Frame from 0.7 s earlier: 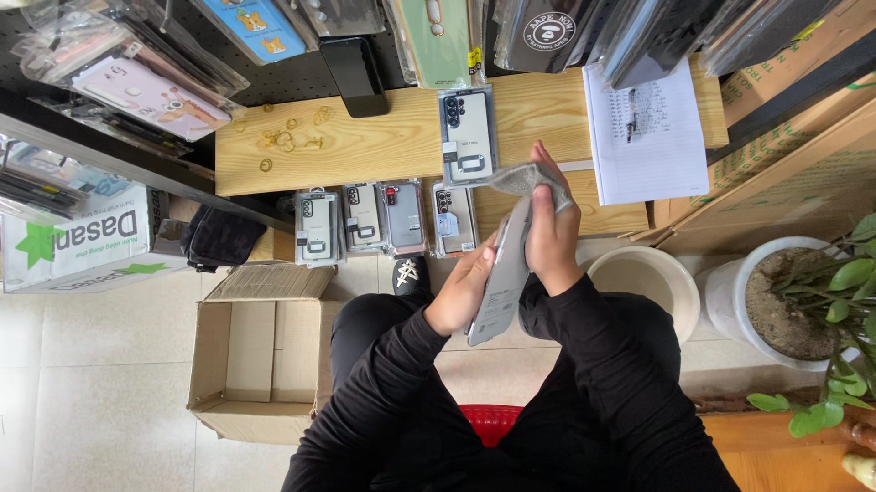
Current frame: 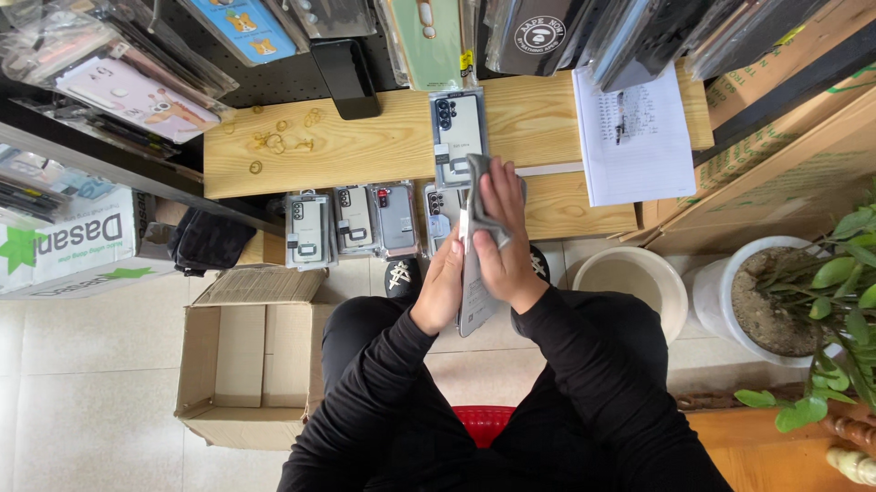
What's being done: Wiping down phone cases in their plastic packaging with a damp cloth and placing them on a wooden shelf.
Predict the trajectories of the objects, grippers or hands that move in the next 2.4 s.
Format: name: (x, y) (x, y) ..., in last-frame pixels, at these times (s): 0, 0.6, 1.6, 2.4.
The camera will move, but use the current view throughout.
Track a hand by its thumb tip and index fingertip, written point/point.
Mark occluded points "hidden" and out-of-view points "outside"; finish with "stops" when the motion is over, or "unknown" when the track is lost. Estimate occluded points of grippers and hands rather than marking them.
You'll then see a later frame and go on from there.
phone case in white-backed packaging: (474, 267) (470, 243) (389, 210) (411, 211)
gray cleaning cloth: (483, 201) (520, 197) (408, 272) (439, 241)
left hand: (460, 241)/(477, 208) (437, 233)/(453, 201) (345, 202)/(391, 184) (369, 205)/(402, 186)
right hand: (483, 237)/(486, 179) (547, 187)/(523, 160) (402, 338)/(375, 298) (432, 284)/(425, 233)

